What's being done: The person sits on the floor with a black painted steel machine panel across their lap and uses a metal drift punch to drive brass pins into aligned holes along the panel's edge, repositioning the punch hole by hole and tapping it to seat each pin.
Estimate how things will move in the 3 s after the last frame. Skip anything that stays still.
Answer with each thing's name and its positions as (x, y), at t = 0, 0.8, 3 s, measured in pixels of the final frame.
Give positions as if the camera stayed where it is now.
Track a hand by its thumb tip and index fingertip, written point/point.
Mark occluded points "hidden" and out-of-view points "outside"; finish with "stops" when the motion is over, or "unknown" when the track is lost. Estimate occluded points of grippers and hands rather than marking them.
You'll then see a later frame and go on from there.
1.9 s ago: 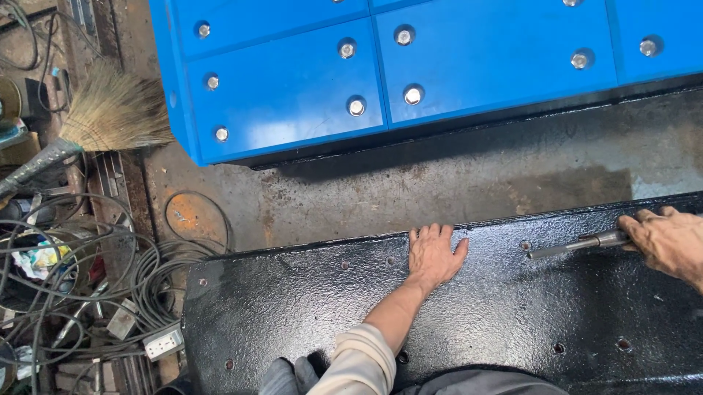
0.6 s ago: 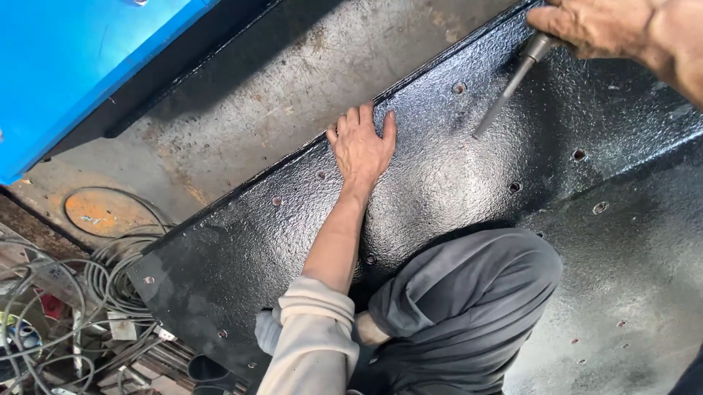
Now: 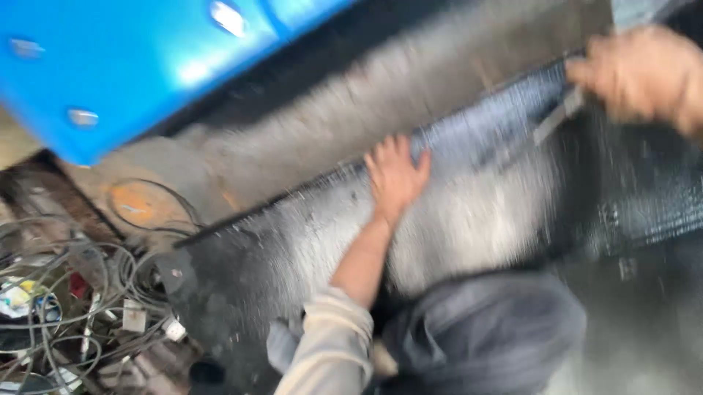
steel tap wrench with brass-colored bit: (579, 95) (575, 127) (545, 116)
left hand: (427, 152)/(403, 138) (433, 180)/(414, 171) (468, 131)/(463, 128)
right hand: (598, 95)/(579, 81) (569, 142)/(583, 139) (548, 129)/(568, 119)

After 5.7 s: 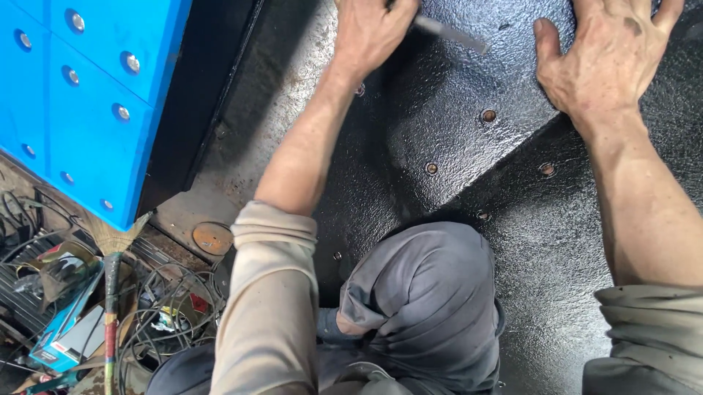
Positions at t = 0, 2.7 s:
right hand: (562, 44)/(582, 9) (559, 42)/(591, 26)

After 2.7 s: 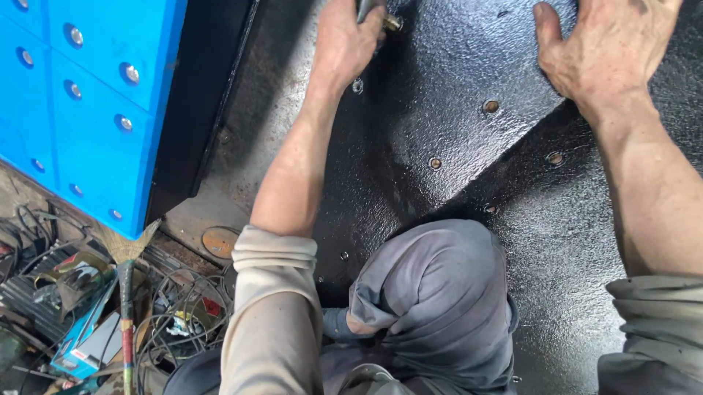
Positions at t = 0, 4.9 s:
steel tap wrench with brass-colored bit: (367, 10) outside
left hand: (375, 6)/(370, 1) (297, 66)/(290, 49)
right hand: (551, 19)/outside (537, 21)/outside

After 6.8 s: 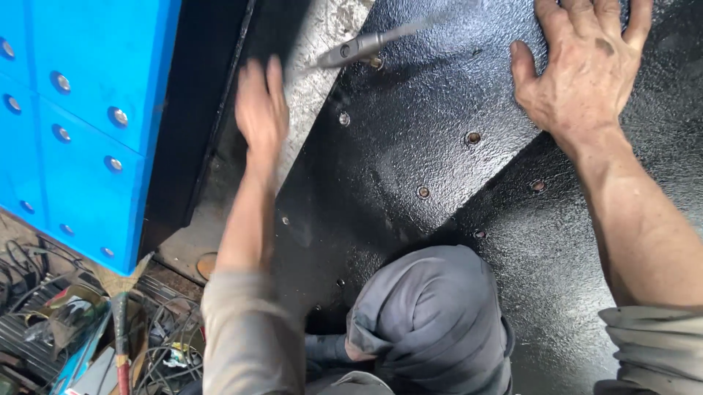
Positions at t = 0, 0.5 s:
left hand: (278, 71)/(276, 78) (349, 12)/(339, 24)
right hand: (538, 58)/(553, 20) (546, 48)/(566, 15)

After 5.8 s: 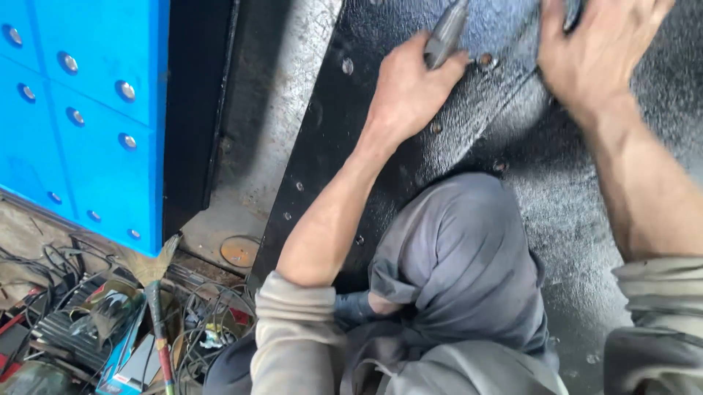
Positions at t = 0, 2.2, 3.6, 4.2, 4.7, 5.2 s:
steel tap wrench with brass-colored bit: (443, 39) (442, 34) (464, 24) (442, 17) (415, 15) (447, 22)
left hand: (464, 48)/(441, 43) (462, 19)/outside (461, 40)/(466, 5) outside/(427, 2) (441, 6)/outside (447, 29)/(449, 0)
right hand: (565, 23)/outside outside/(535, 22) outside (561, 17)/(541, 24) (569, 3)/(549, 11) outside

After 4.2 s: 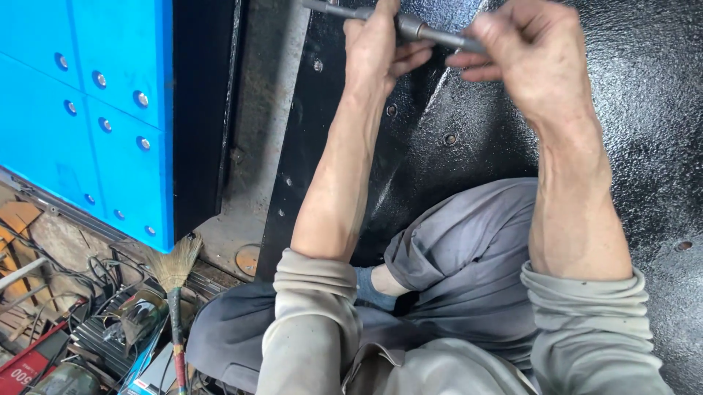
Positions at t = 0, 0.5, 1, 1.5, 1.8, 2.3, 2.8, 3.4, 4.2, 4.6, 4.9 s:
steel tap wrench with brass-colored bit: (398, 24) (381, 24) (407, 29) (405, 31) (396, 32) (385, 27) (387, 30) (390, 34) (387, 30) (387, 30) (400, 27)
left hand: outside/(398, 13) (403, 16)/(390, 10) (408, 36)/(406, 10) (427, 55)/outside (392, 9)/(386, 33) (400, 32)/(385, 6) unknown
right hand: (485, 20)/(471, 28) (496, 9)/(482, 16) outside outside/(493, 11) (489, 15)/(479, 30) (502, 14)/(492, 19) (540, 2)/outside (465, 67)/(455, 54) (378, 144)/(392, 145) (373, 147)/(382, 144) (469, 67)/(463, 64)

